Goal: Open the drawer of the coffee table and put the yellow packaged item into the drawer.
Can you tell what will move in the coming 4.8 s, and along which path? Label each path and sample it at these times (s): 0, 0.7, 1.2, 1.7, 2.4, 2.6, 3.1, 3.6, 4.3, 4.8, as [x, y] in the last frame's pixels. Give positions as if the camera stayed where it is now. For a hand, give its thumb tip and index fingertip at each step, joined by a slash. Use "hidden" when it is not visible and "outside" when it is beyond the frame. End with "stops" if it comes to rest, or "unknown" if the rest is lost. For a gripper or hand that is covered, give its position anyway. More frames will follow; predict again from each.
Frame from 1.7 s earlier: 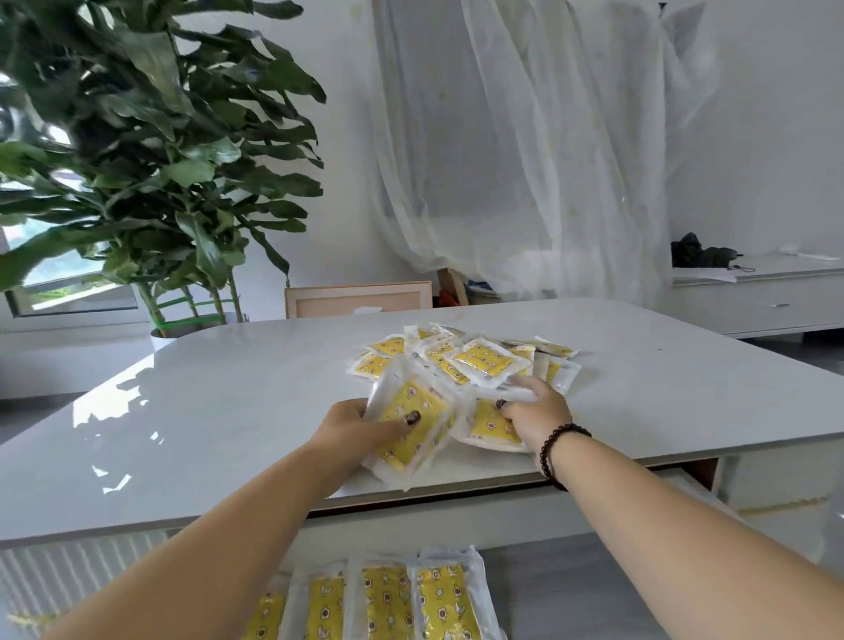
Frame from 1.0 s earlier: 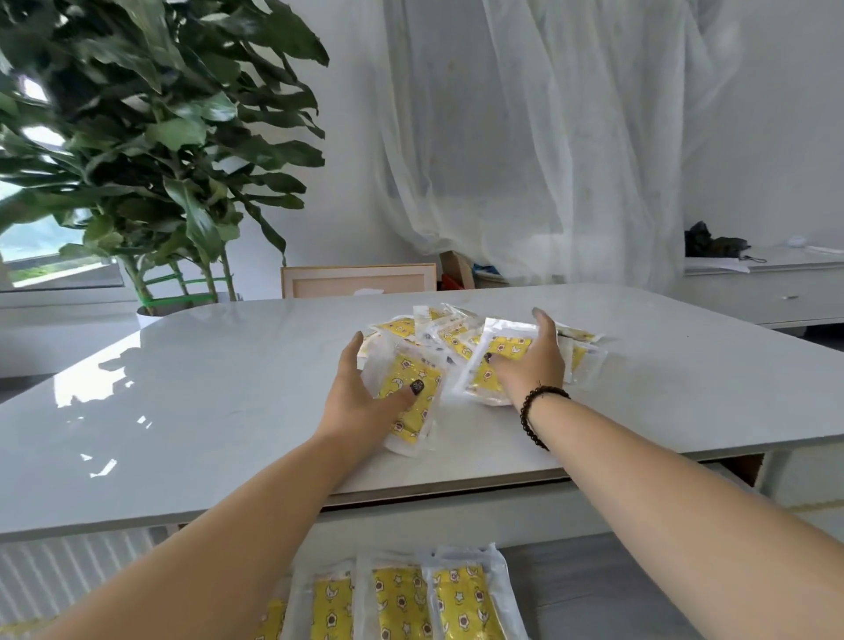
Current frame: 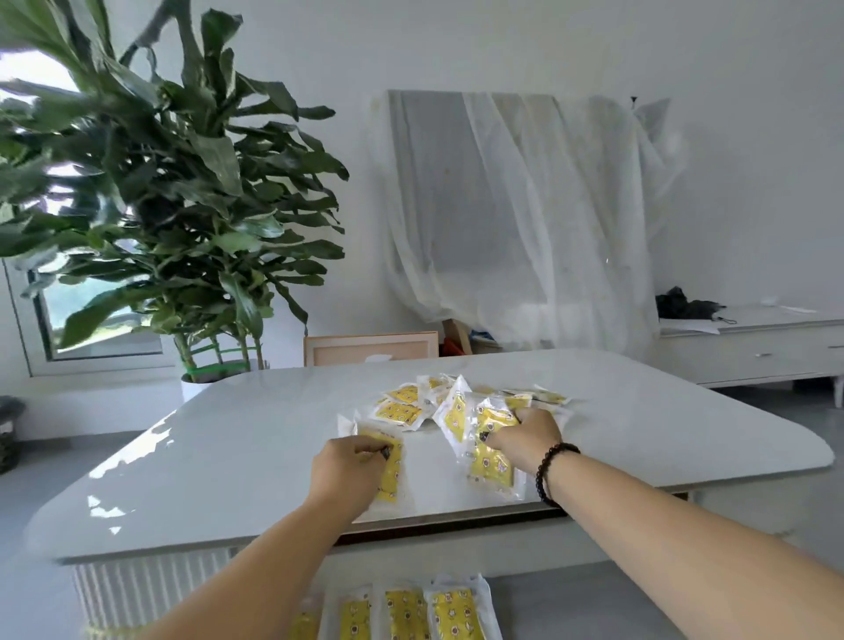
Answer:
bunch of yellow packets: [378, 465] [349, 594] [351, 559] [376, 572] [368, 525] [376, 523] [388, 558] [410, 585] [418, 553] [392, 565]
bunch of yellow packets: [491, 446] [467, 558] [464, 550] [457, 539] [521, 476] [494, 516] [487, 535] [514, 555] [522, 557] [509, 589]
left hand: [377, 454]/[397, 444] [368, 507]/[406, 535] [379, 512]/[401, 530] [415, 533]/[442, 543] [383, 496]/[370, 404] [382, 489]/[301, 388] [410, 532]/[422, 508] [451, 635]/[443, 540] [415, 554]/[410, 505] [395, 563]/[408, 538]
right hand: [485, 438]/[490, 418] [466, 564]/[456, 514] [438, 549]/[487, 438] [448, 515]/[484, 439] [517, 454]/[513, 429] [491, 492]/[468, 459] [475, 496]/[465, 477] [498, 515]/[499, 495] [503, 526]/[496, 509] [482, 552]/[482, 510]

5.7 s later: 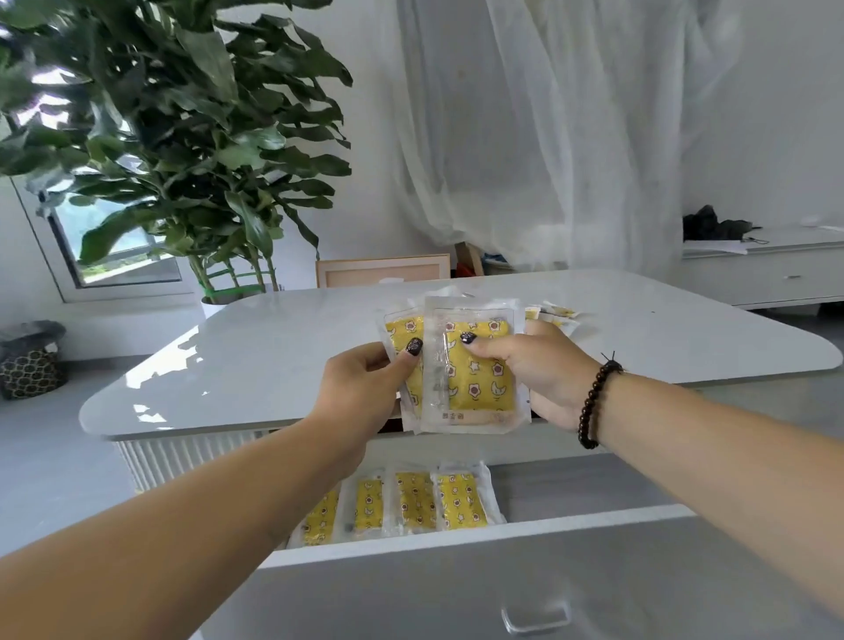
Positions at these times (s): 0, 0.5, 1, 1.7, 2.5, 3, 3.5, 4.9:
bunch of yellow packets: [407, 363] [499, 462] [489, 493] [511, 508] [505, 508] [504, 509] [500, 496] [500, 496]
bunch of yellow packets: [476, 366] [556, 480] [538, 507] [526, 462] [548, 505] [550, 510] [549, 502] hidden
pile of yellow packets: [508, 311] [508, 311] [508, 311] [508, 311] [508, 311] [508, 311] [508, 311] [463, 314]
left hand: [412, 350]/[422, 358] [493, 462]/[489, 471] [479, 484]/[470, 486] [510, 451]/[510, 459] [510, 535]/[502, 475] [516, 529]/[503, 470] [485, 450]/[481, 429] [448, 303]/[440, 293]
right hand: [450, 344]/[473, 336] [539, 459]/[537, 471] [510, 473]/[514, 474] [515, 440]/[513, 444] [547, 487]/[543, 483] [543, 482]/[563, 479] [545, 469]/[574, 466] [489, 300]/[499, 303]

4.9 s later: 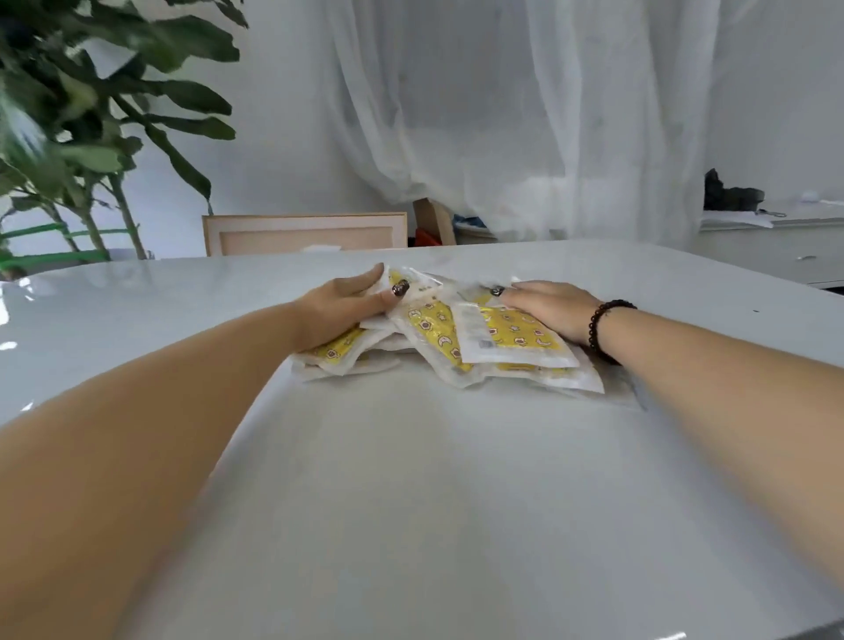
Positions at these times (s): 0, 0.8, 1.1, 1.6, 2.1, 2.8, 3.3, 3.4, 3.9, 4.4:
pile of yellow packets: [446, 327] [360, 450] [338, 513] hidden outside hidden hidden hidden hidden hidden
bunch of yellow packets: hidden hidden hidden [427, 334] [519, 287] [598, 281] hidden hidden hidden hidden
left hand: [407, 294]/[391, 271] [336, 372]/[349, 381] [302, 401]/[295, 370] outside/[443, 434] [414, 548]/[369, 375] unknown
right hand: [489, 288]/[499, 291] [375, 362]/[398, 324] [370, 396]/[400, 345] [440, 372]/[424, 351] [539, 294]/[549, 295] [673, 228]/[639, 221] unknown

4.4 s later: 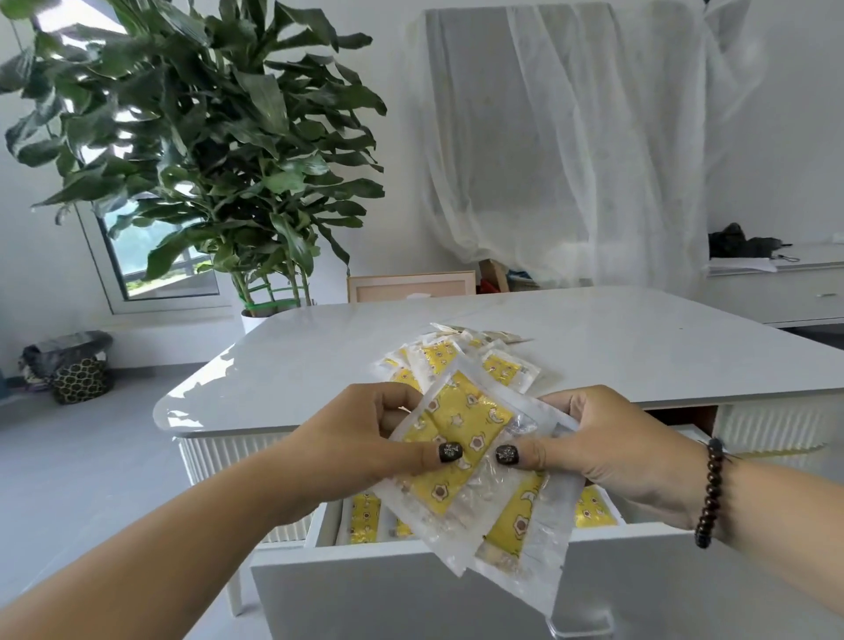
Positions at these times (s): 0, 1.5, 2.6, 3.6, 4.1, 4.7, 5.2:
bunch of yellow packets: [468, 468] [413, 419] [380, 383] [381, 405] [381, 473] [405, 430] [405, 500]
bunch of yellow packets: hidden [484, 348] [487, 318] [459, 290] [461, 384] [512, 341] [500, 367]
left hand: [453, 458]/[447, 430] [416, 427]/[402, 398] [376, 380]/[389, 348] [371, 401]/[398, 376] [394, 396]/[421, 434] [395, 395]/[405, 408] [439, 427]/[449, 444]
right hand: [500, 462]/[491, 443] [471, 334]/[480, 339] [487, 316]/[498, 322] [464, 292]/[470, 292] [470, 386]/[455, 382] [501, 351]/[498, 348] [500, 372]/[482, 353]

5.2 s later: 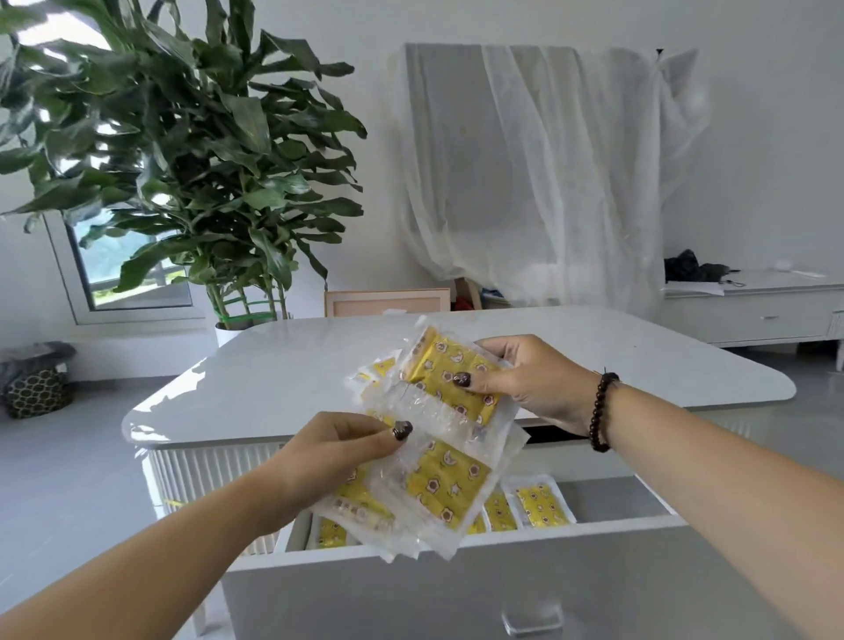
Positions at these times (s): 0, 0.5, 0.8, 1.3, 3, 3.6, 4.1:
bunch of yellow packets: [369, 501] [386, 470] [411, 485] [430, 516] [510, 474] [512, 471] [517, 467]
bunch of yellow packets: [451, 379] [478, 367] [454, 406] [452, 445] [585, 508] [579, 495] [579, 495]
left hand: [402, 434]/[412, 450] [399, 422]/[403, 448] [407, 420]/[427, 451] [444, 460]/[441, 475] [507, 481]/[516, 463] [517, 479]/[503, 441] [503, 474]/[504, 464]
right hand: [458, 384]/[444, 367] [479, 357]/[472, 361] [452, 386]/[459, 391] [447, 419]/[448, 430] [578, 492]/[585, 486] [517, 456]/[517, 459] [517, 470]/[518, 460]

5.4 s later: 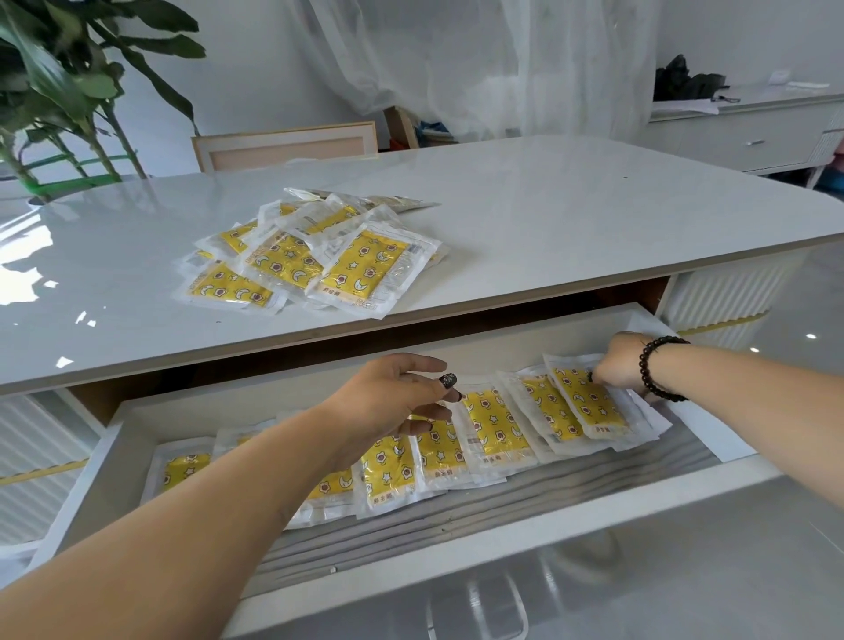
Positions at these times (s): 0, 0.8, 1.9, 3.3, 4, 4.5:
bunch of yellow packets: [592, 399] [538, 373] stops
bunch of yellow packets: [369, 265] [366, 265] [415, 260] [370, 297] [191, 269] [229, 267]
left hand: [447, 388]/[450, 368] [350, 303]/[370, 307] [397, 287]/[340, 199] [357, 247]/[365, 248] [132, 257]/[152, 266] [172, 233]/[114, 268]
right hand: [597, 370]/[616, 378] [375, 247]/[423, 231] [427, 265]/[412, 240] [373, 266]/[408, 316] [342, 265]/[372, 233] [355, 235]/[328, 218]

